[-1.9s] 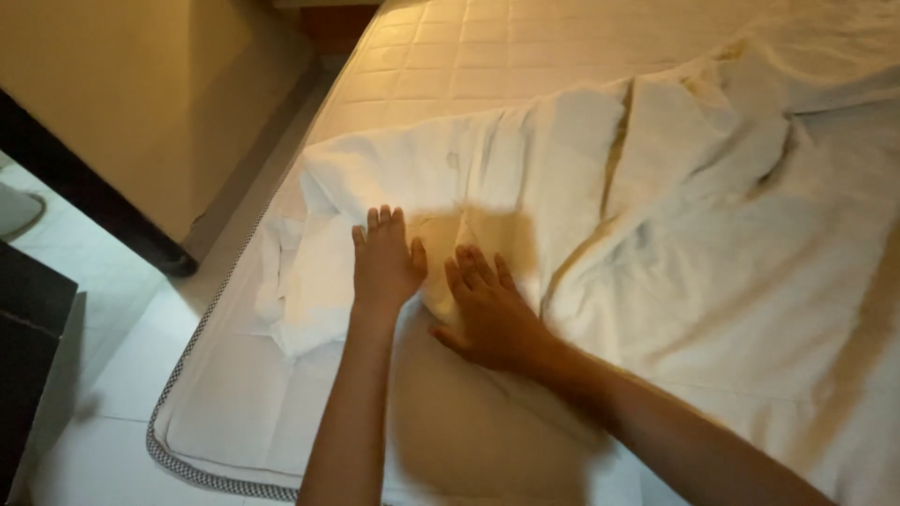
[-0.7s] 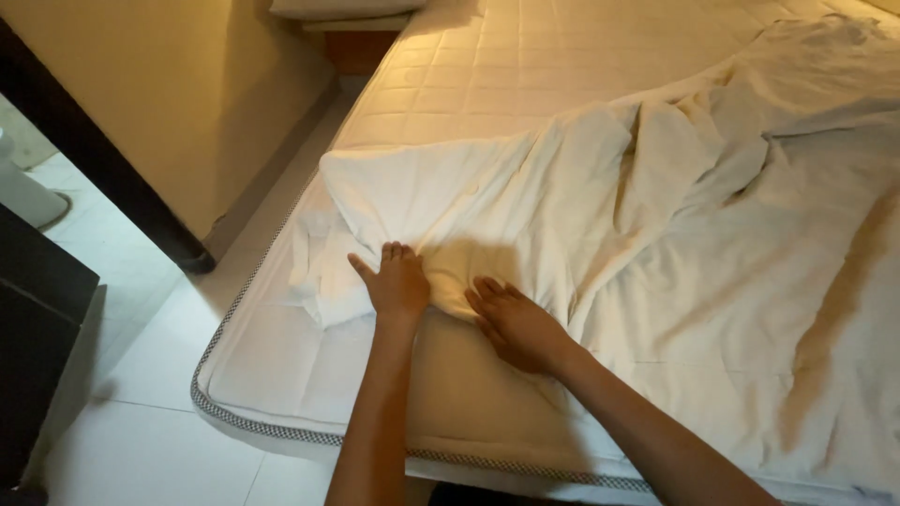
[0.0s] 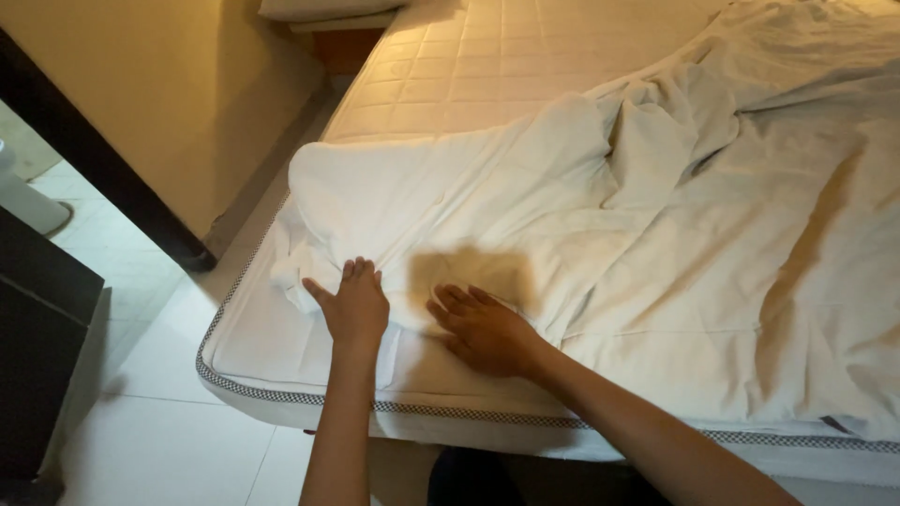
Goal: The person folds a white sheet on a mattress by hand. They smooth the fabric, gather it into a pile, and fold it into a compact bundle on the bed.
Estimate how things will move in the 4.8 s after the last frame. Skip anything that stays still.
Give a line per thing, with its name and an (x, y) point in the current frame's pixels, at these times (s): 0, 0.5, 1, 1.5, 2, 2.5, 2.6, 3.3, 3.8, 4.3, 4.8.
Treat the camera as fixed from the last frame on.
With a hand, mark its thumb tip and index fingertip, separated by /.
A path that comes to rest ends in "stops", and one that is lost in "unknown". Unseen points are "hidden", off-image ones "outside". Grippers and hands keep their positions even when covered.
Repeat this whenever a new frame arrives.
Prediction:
white bed sheet: (675, 197) (702, 202) (699, 212) (710, 213) (691, 214) (685, 205) (696, 192) (737, 179) stops
left hand: (372, 275)/(365, 265) (398, 277)/(382, 261) (522, 272)/(488, 243) (595, 306)/(581, 272) (585, 301)/(574, 264) (579, 263)/(565, 234) (583, 251)/(565, 220) (540, 70)/outside (368, 23)/outside (277, 60)/outside (285, 32)/outside
right hand: (440, 341)/(431, 302) (454, 341)/(444, 305) (609, 304)/(611, 272) (650, 313)/(652, 285) (656, 303)/(655, 280) (607, 244)/(600, 206) (601, 226)/(594, 182) (660, 44)/outside outside (381, 8)/outside (365, 2)/outside

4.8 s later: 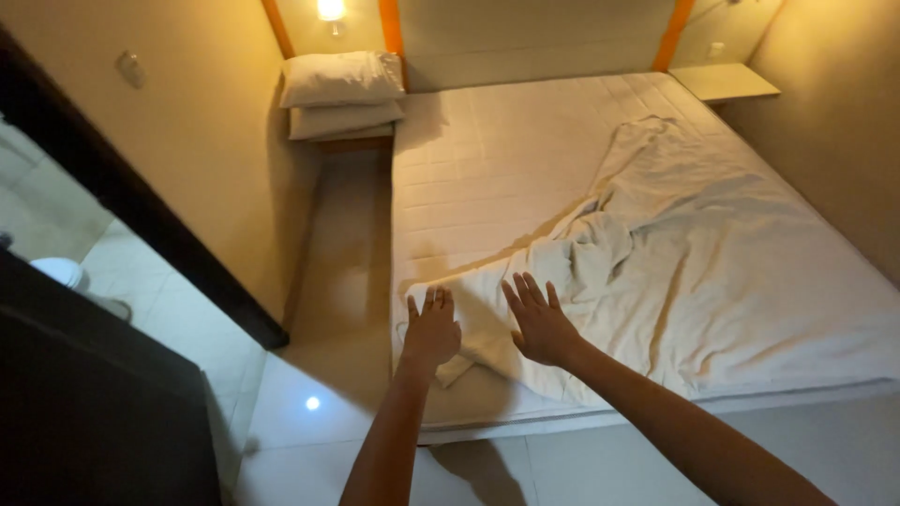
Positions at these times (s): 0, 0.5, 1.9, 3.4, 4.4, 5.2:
left hand: (456, 324)/(445, 289) (465, 292)/(467, 258) (465, 184)/(471, 166) (497, 210)/(514, 188) (514, 227)/(539, 210) (509, 266)/(539, 255)
right hand: (516, 336)/(508, 283) (526, 282)/(518, 240) (490, 201)/(498, 175) (498, 222)/(520, 209) (491, 232)/(511, 227) (479, 270)/(503, 265)

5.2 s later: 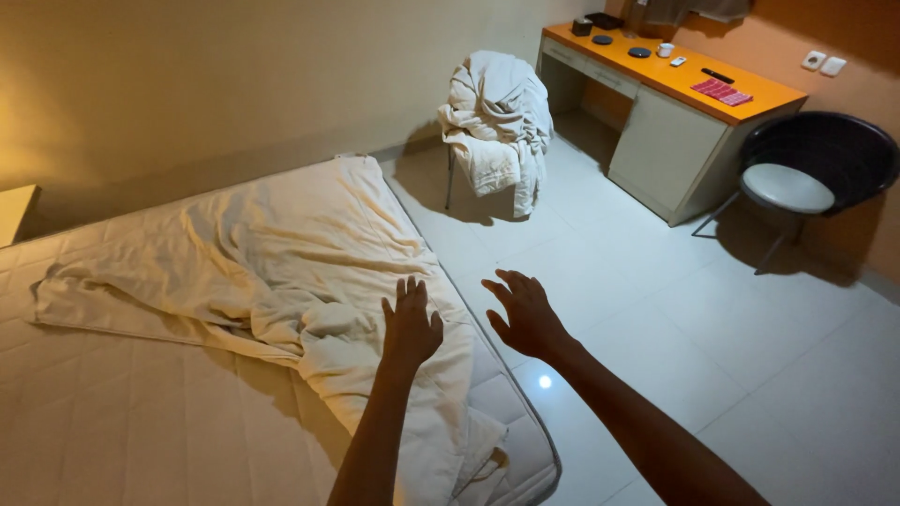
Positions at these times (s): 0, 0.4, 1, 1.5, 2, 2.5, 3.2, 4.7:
left hand: (435, 316)/(419, 283) (415, 319)/(400, 285) (315, 345)/(304, 310) (248, 365)/(227, 334) (212, 396)/(186, 367) (154, 433)/(135, 403) (73, 464)/(64, 428) (197, 406)/(194, 371)
right hand: (491, 314)/(487, 281) (470, 320)/(469, 288) (362, 351)/(360, 317) (306, 354)/(297, 320) (295, 378)/(284, 344) (223, 408)/(211, 374) (160, 445)/(154, 409) (273, 378)/(268, 344)

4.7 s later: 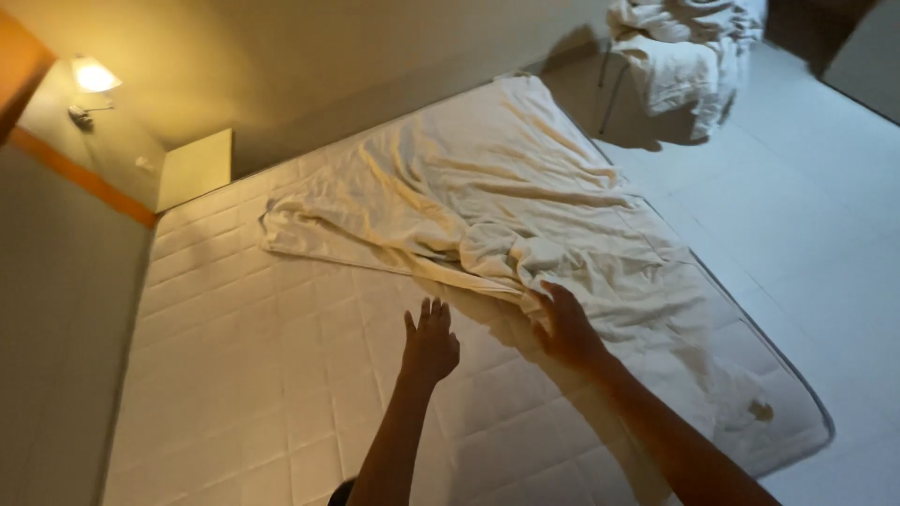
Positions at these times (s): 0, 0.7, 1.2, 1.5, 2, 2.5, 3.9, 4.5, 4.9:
white bed sheet: (513, 232) (513, 232) (513, 232) (513, 232) (485, 243) (488, 241) (478, 235) stops
left hand: (451, 338)/(442, 304) (487, 290)/(481, 260) (457, 288)/(449, 259) (460, 293)/(457, 267) (469, 296)/(461, 264) (464, 289)/(466, 272) (444, 326)/(449, 311) (443, 329)/(448, 314) (445, 333)/(449, 319)
right hand: (536, 317)/(531, 281) (538, 318)/(541, 285) (483, 289)/(485, 267) (484, 289)/(487, 266) (467, 295)/(483, 270) (472, 296)/(483, 273) (457, 337)/(472, 313) (457, 338)/(470, 316) (464, 340)/(470, 324)

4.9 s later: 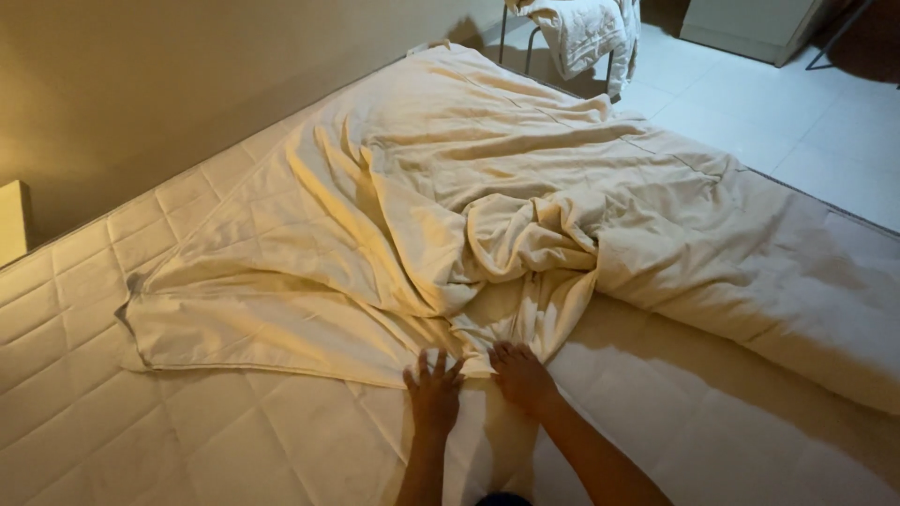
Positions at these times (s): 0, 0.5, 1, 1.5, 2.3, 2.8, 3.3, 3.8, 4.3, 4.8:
white bed sheet: (492, 214) (489, 214) (506, 212) (513, 220) (507, 226) (501, 232) (522, 229) (561, 237) (582, 238) (617, 238)
left hand: (462, 378)/(461, 356) (462, 391)/(462, 370) (528, 349)/(517, 316) (547, 341)/(539, 315) (522, 362)/(519, 337) (505, 385)/(503, 358) (541, 374)/(527, 330) (618, 329)/(613, 290) (642, 303)/(640, 275) (733, 306)/(728, 275)
right hand: (493, 376)/(491, 351) (494, 391)/(492, 364) (529, 357)/(522, 314) (549, 337)/(546, 295) (532, 357)/(537, 329) (517, 379)/(521, 347) (548, 363)/(543, 324) (626, 332)/(642, 285) (656, 312)/(665, 279) (746, 319)/(755, 284)

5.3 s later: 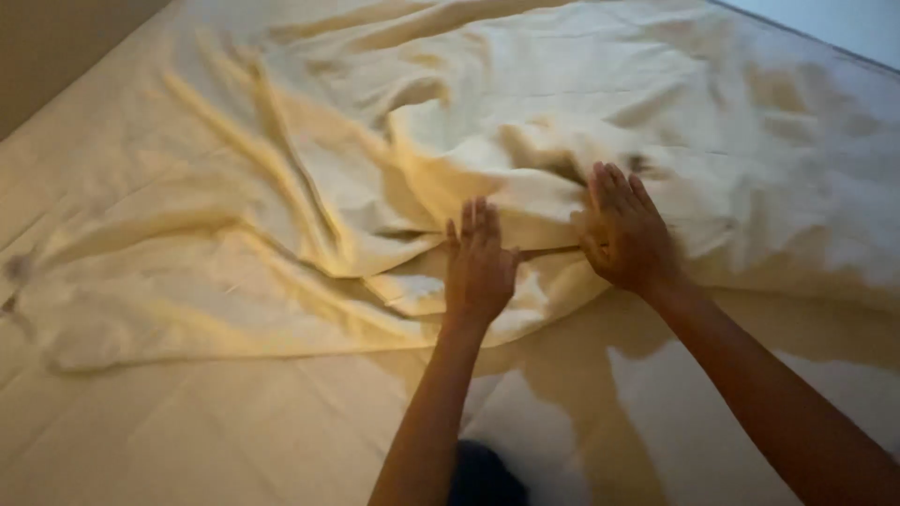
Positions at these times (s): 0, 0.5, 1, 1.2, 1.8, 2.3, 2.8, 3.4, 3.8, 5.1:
white bed sheet: (478, 162) (411, 180) (385, 186) (380, 186) (398, 177) (440, 157) (455, 143) (455, 154) (455, 160) (445, 199)
left hand: (517, 254)/(490, 206) (288, 309)/(243, 291) (273, 320)/(238, 307) (258, 321)/(233, 305) (240, 326)/(229, 303) (242, 324)/(216, 311) (445, 309)/(421, 270) (439, 343)/(433, 313) (442, 373)/(438, 343) (433, 394)/(423, 349)
right hand: (582, 230)/(597, 172) (317, 316)/(297, 266) (288, 339)/(277, 303) (276, 338)/(265, 304) (255, 344)/(247, 307) (313, 359)/(285, 329) (487, 301)/(472, 258) (494, 327)/(480, 303) (501, 350)/(481, 323) (494, 369)/(479, 337)

